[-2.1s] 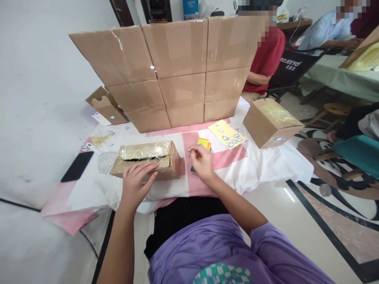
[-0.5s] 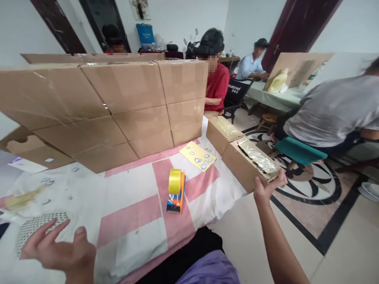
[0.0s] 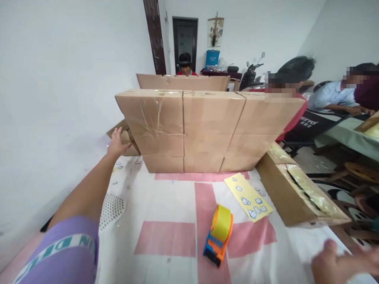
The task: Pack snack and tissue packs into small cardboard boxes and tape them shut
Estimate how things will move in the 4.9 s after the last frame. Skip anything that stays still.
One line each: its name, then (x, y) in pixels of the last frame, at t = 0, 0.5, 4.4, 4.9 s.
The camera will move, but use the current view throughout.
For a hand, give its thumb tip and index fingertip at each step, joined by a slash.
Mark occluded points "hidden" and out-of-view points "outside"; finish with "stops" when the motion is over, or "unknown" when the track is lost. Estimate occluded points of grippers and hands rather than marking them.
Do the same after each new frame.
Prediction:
small brown cardboard box: (104, 150) (67, 156) (209, 172) (209, 172)

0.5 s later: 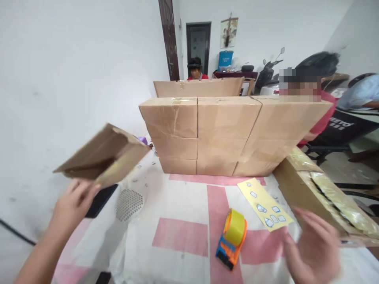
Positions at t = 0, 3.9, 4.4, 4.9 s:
small brown cardboard box: (104, 156) (222, 175) stops
left hand: (103, 181)/(101, 185) (162, 134)/(160, 134) unknown

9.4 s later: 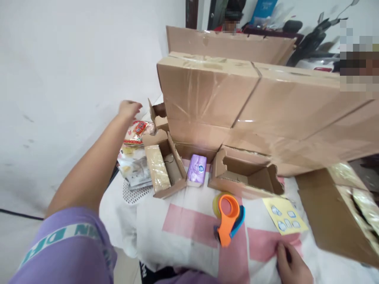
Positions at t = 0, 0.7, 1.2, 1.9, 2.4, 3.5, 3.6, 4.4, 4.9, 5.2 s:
small brown cardboard box: (246, 174) (246, 174) (246, 174) (242, 195) (237, 175) (232, 182) (233, 182) (237, 190) stops
purple tissue pack: (197, 170) (196, 169) (197, 174) (258, 174) (223, 166) hidden hidden hidden hidden hidden
orange and blue tape dispenser: (229, 218) (229, 218) (229, 218) (229, 218) (229, 218) (229, 218) (229, 218) (258, 250) (272, 246) (278, 272)
left hand: (135, 100)/(135, 100) (208, 200)/(202, 188) (203, 187)/(199, 174) (247, 198)/(243, 180) (233, 205)/(236, 203) (234, 194)/(232, 175) (235, 196)/(233, 174) (241, 239)/(237, 230) outside outside
right hand: (280, 246)/(279, 248) (278, 245)/(269, 239) (277, 244)/(269, 242) (276, 230)/(304, 174) (235, 188)/(227, 167) (274, 204)/(265, 197) (264, 214)/(259, 214) (268, 247)/(256, 232) (301, 261)/(272, 247) (327, 279)/(282, 256)

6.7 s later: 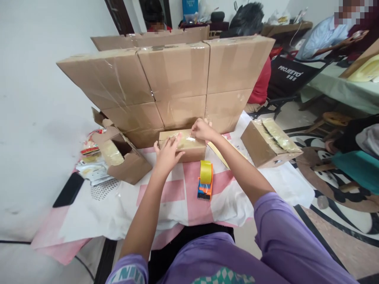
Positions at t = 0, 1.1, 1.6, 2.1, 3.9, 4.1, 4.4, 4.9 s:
small brown cardboard box: (182, 146) (183, 146) (181, 146) (178, 148) hidden (291, 166) (265, 133) (261, 133)
small cardboard box with tabbed flaps: (122, 157) (122, 157) (122, 157) (122, 157) (122, 157) (122, 157) (122, 157) (115, 180)
left hand: (183, 150)/(182, 134) (182, 154)/(187, 145) (179, 154)/(183, 145) (173, 152)/(178, 148) (170, 178)/(173, 176) (148, 185)/(151, 179) (126, 170)/(112, 154) (78, 207)/(65, 213)
right hand: (191, 134)/(192, 135) (229, 150)/(226, 151) (202, 130)/(203, 131) (198, 147)/(198, 136) unknown

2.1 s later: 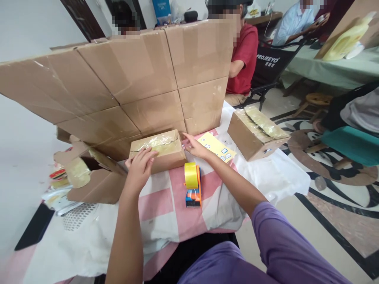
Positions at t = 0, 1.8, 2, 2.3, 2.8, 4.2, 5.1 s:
small brown cardboard box: (158, 153) hidden (280, 153) (250, 122) stops
small cardboard box with tabbed flaps: (92, 174) (92, 174) (92, 174) (92, 174) (75, 208) (132, 167) (136, 175)
white snack pack: (60, 200) (60, 200) (60, 200) (60, 200) (60, 200) (60, 200) (127, 170)
left hand: (151, 159)/(157, 154) (146, 191)/(148, 188) (119, 205)/(119, 197) (94, 191)/(74, 175) (18, 254)/outside (109, 199)/(111, 193) (108, 174)/(117, 164)

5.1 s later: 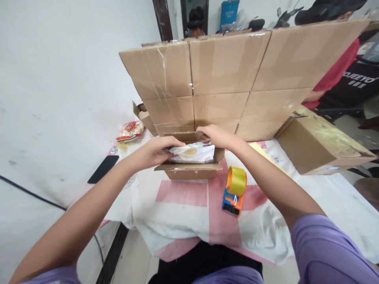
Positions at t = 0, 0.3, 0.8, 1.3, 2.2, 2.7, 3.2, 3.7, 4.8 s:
orange and blue tape dispenser: (235, 190) (235, 190) (235, 190) (235, 190) (235, 190) (271, 205) (238, 185) stops
left hand: (176, 151)/(181, 145) (160, 156)/(171, 146) (168, 154)/(158, 140) (189, 162)/(186, 153) (230, 223)/(231, 231) (192, 207)/(193, 212) (185, 180)/(185, 174) (190, 160)/(176, 147) (197, 167)/(198, 153)
right hand: (202, 138)/(199, 140) (207, 130)/(204, 127) (209, 141)/(205, 131) (246, 173)/(246, 174) (255, 187)/(241, 187) (298, 186)/(289, 201) (248, 172)/(254, 172) (205, 146)/(207, 152) (259, 165)/(252, 159)

